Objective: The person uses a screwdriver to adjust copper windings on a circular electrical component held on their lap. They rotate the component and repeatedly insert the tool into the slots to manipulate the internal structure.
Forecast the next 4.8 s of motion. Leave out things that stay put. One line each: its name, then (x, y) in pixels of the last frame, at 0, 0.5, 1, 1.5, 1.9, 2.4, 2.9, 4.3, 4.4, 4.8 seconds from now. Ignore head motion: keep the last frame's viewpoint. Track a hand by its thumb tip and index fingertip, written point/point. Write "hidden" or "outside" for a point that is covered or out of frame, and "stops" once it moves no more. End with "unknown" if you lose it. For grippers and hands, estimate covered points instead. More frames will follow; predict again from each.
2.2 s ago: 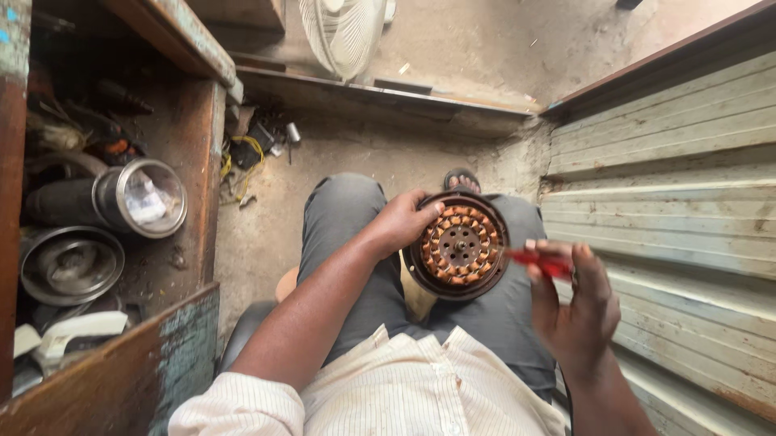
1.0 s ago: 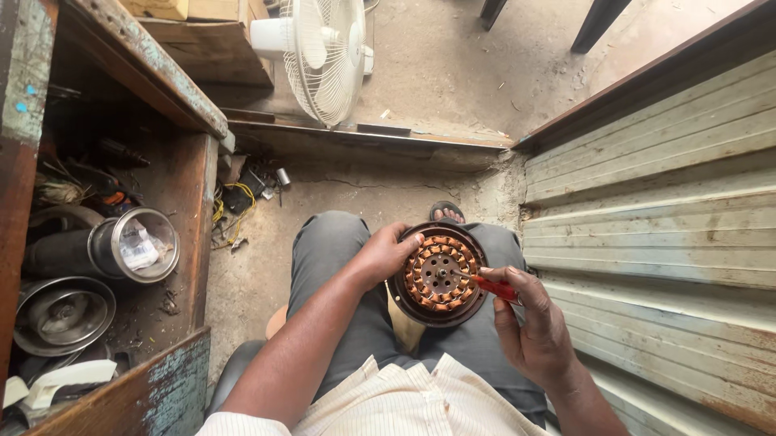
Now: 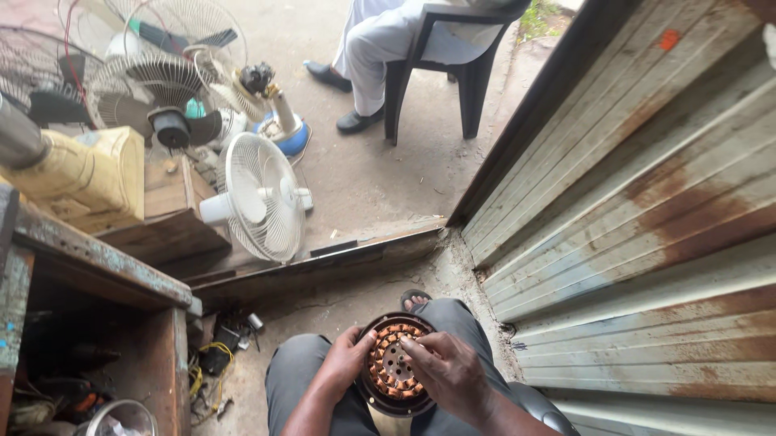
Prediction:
right hand: (405, 361)/(399, 339) (399, 364)/(393, 335) (415, 360)/(404, 336) (420, 364)/(414, 333) (419, 366)/(414, 335) (415, 371)/(409, 337) (422, 370)/(414, 341) stops

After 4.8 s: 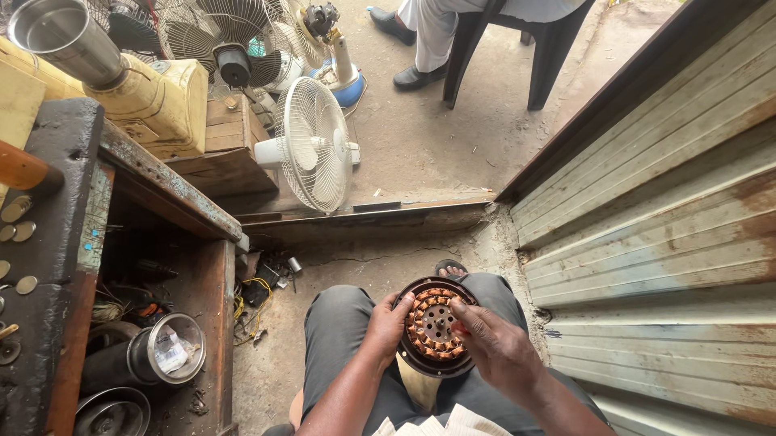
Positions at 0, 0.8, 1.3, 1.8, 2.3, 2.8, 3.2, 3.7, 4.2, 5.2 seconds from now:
red-handled screwdriver: (457, 327) (469, 315) (459, 311) (441, 309) (436, 304) (475, 304) (474, 315) (459, 313) (451, 311) (446, 318)
right hand: (457, 335)/(453, 304) (469, 320)/(491, 291) (460, 316)/(477, 290) (442, 318)/(438, 286) (437, 311)/(435, 282) (478, 311)/(487, 282) (484, 317)/(490, 288) (448, 319)/(457, 288) (444, 318)/(444, 287) (441, 324)/(444, 291)

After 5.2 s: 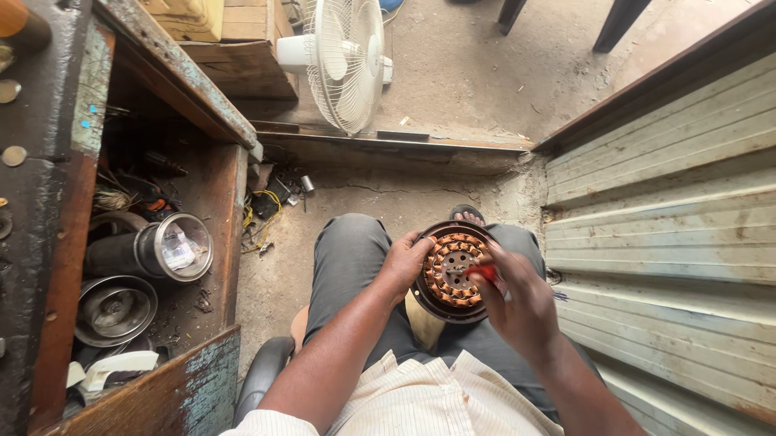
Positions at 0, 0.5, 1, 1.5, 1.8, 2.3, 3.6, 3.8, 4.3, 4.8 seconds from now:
red-handled screwdriver: (480, 272) (469, 265) (473, 267) (499, 282) (487, 281) (502, 277) (487, 273) stops
right hand: (471, 277)/(486, 244) (463, 276)/(472, 241) (465, 269)/(476, 237) (489, 289)/(520, 259) (481, 286)/(501, 253) (491, 285)/(524, 257) (488, 286)/(495, 255) (476, 277)/(484, 250) (476, 277)/(493, 245) (479, 279)/(497, 248)

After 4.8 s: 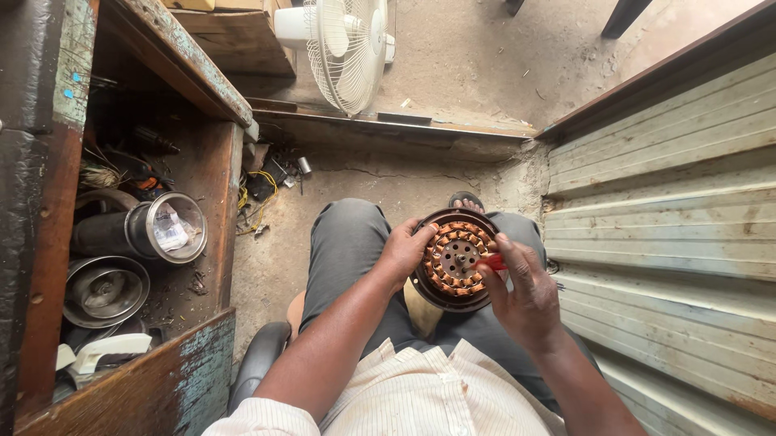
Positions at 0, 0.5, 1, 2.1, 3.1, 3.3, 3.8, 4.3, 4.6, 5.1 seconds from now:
red-handled screwdriver: (489, 262) (504, 268) (502, 264) (496, 261) (490, 270) (492, 259) (492, 263) (490, 267) (487, 268) (495, 262)
right hand: (482, 270)/(503, 238) (496, 272)/(525, 246) (494, 271)/(519, 246) (493, 276)/(504, 242) (477, 270)/(485, 238) (481, 262)/(494, 231) (482, 270)/(489, 236) (483, 272)/(491, 247) (489, 280)/(493, 253) (493, 270)/(497, 237)

